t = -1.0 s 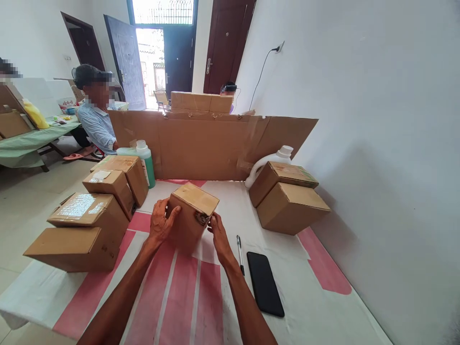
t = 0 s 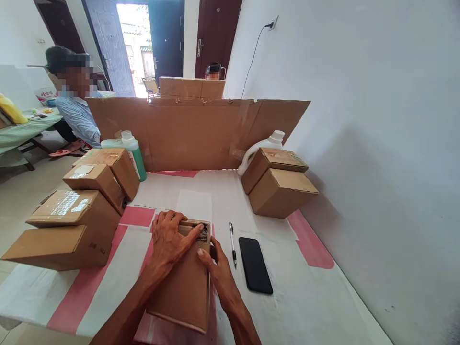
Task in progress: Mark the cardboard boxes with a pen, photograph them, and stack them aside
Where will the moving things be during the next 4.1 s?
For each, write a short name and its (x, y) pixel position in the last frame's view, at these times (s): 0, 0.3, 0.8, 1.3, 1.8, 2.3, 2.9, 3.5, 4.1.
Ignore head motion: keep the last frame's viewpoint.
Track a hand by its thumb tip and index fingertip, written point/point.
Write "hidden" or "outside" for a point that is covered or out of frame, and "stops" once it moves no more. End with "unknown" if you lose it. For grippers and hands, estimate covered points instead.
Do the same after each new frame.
cardboard box with scribbled corner: (184, 280) (184, 288) (188, 280) (183, 285) (182, 289) (183, 286) (181, 289) (184, 285) (177, 295)
pen: (233, 244) (233, 244) (233, 244) (231, 242) (225, 237) (227, 243) stops
black smartphone: (255, 265) (255, 265) (255, 265) (255, 265) (255, 265) (255, 265) (254, 260) (235, 268) (206, 255)
left hand: (200, 226)/(189, 223) (193, 237)/(187, 235) (197, 240)/(185, 242) (204, 270)/(191, 243) (204, 267)/(190, 244) (204, 267)/(191, 243) (201, 265)/(189, 244) (203, 267)/(189, 247) (183, 252)/(187, 246)
right hand: (201, 247)/(204, 232) (203, 241)/(204, 233) (215, 245)/(214, 245) (229, 245)/(234, 255) (208, 237)/(207, 241) (226, 247)/(229, 252) (248, 267)/(265, 268) (235, 265)/(227, 258) (217, 242)/(193, 246)

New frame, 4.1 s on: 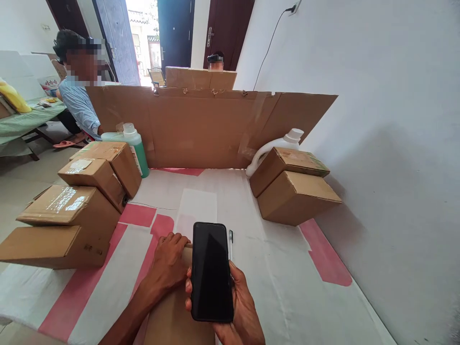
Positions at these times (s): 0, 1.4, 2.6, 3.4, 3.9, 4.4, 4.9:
cardboard box with scribbled corner: (176, 307) (195, 290) (196, 294) (185, 292) (182, 279) (262, 257) (342, 238)
black smartphone: (212, 272) (248, 257) (261, 264) (262, 272) stops
left hand: (185, 257)/(189, 252) (204, 267)/(193, 245) (202, 266)/(194, 245) unknown
right hand: (225, 255)/(196, 258) (257, 252)/(240, 250) (252, 263)/(271, 264) (210, 316)/(216, 288) (219, 283)/(218, 253) unknown

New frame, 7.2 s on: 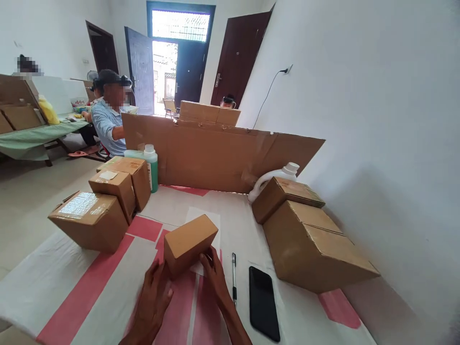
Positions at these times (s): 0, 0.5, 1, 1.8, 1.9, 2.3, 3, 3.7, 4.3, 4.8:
flat cardboard box with circular mark: (190, 245) (187, 234) (210, 219) (197, 233) (190, 238) (193, 253) (197, 295) (198, 290) (191, 292) (194, 288)
pen: (234, 278) (234, 278) (234, 278) (234, 278) (234, 278) (234, 278) (234, 278) (256, 262) (218, 256) (232, 254)
left hand: (168, 280)/(161, 256) (178, 271)/(169, 242) (208, 236)/(209, 217) (194, 214)/(188, 215) (182, 222)/(178, 222) (175, 242)/(177, 254) (184, 259)/(176, 241) (183, 278)/(173, 243) (182, 280)/(173, 243) (179, 275)/(172, 242)
right hand: (201, 254)/(200, 243) (209, 243)/(203, 243) (209, 250)/(214, 238) (218, 240)/(216, 234) (211, 238)/(214, 233) unknown

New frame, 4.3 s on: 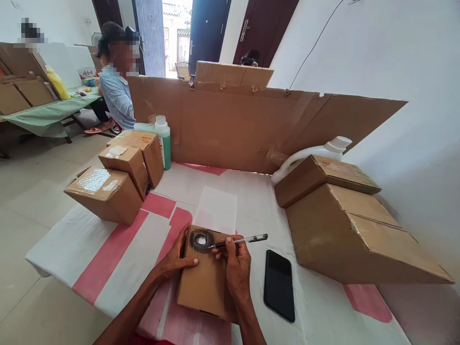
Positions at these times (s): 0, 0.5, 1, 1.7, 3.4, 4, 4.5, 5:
flat cardboard box with circular mark: (206, 274) (208, 271) (211, 265) (209, 266) (205, 284) (194, 273) (200, 272) (211, 264)
pen: (236, 241) (251, 238) (243, 235) stops
black smartphone: (279, 285) (279, 285) (279, 275) (273, 276) (211, 247) (224, 250) (236, 246) (268, 262)
left hand: (196, 261)/(187, 223) (193, 257)/(185, 223) (202, 240)/(197, 218) (196, 242)/(195, 220) (196, 240)/(196, 221) (198, 240)/(197, 221) (198, 239)/(197, 222) (201, 237)/(198, 221)
right hand: (228, 238)/(223, 243) (244, 235)/(249, 246) (265, 267)/(275, 269) (263, 279)/(290, 289) (224, 245)/(201, 242) (238, 249)/(216, 241) (255, 245)/(223, 237) (282, 253)/(263, 261)

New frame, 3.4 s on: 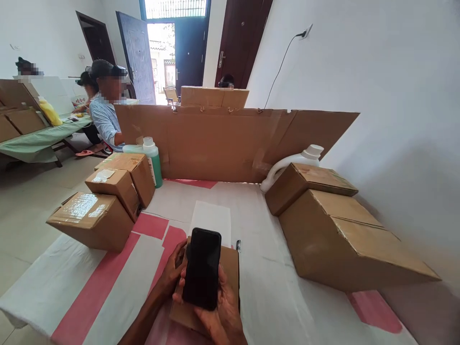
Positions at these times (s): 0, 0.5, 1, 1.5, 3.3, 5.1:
flat cardboard box with circular mark: (201, 311) (191, 303) (199, 301) (212, 291) (294, 293) hidden
black smartphone: (203, 268) (217, 271) (230, 265) (266, 278) (262, 286) (262, 286)
left hand: (189, 261)/(189, 240) (191, 261)/(190, 239) (192, 259)/(191, 240) (194, 257)/(191, 240) (231, 321)/(215, 270) (19, 248)/(31, 237)
right hand: (217, 264)/(193, 263) (230, 268)/(207, 261) (246, 261)/(215, 255) (278, 266)/(261, 277) (307, 317)/(292, 287) (152, 268)/(157, 247)

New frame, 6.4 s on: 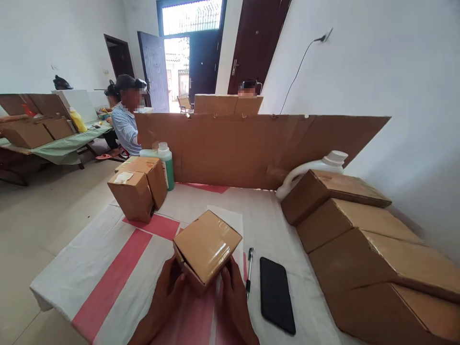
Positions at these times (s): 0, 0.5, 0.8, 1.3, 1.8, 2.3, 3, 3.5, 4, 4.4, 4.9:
taped cardboard box with torn corner: (207, 251) (195, 255) (195, 250) (192, 226) (193, 231) (198, 237) (212, 258) (200, 276) (197, 278) (202, 279) (210, 283)
pen: (249, 272) (249, 272) (249, 272) (249, 272) (249, 272) (249, 272) (249, 272) (249, 272) (251, 261) (273, 259) (279, 266)
left hand: (184, 271)/(183, 256) (172, 266)/(175, 253) (171, 260)/(178, 251) (167, 245)/(175, 237) (173, 260)/(174, 242) (181, 245)/(176, 228) (204, 237)/(205, 217) (221, 251)/(218, 237) (217, 248)/(213, 237) (214, 244)/(214, 237) (209, 234)/(217, 237)
right hand: (224, 267)/(226, 253) (234, 274)/(225, 276) (233, 264)/(220, 252) (228, 252)/(219, 242) (222, 258)/(215, 244) (225, 246)/(222, 240) (236, 262)/(234, 243) (234, 280)/(233, 260) (247, 273)/(246, 276) (265, 256)/(262, 269) (254, 253)/(251, 250)

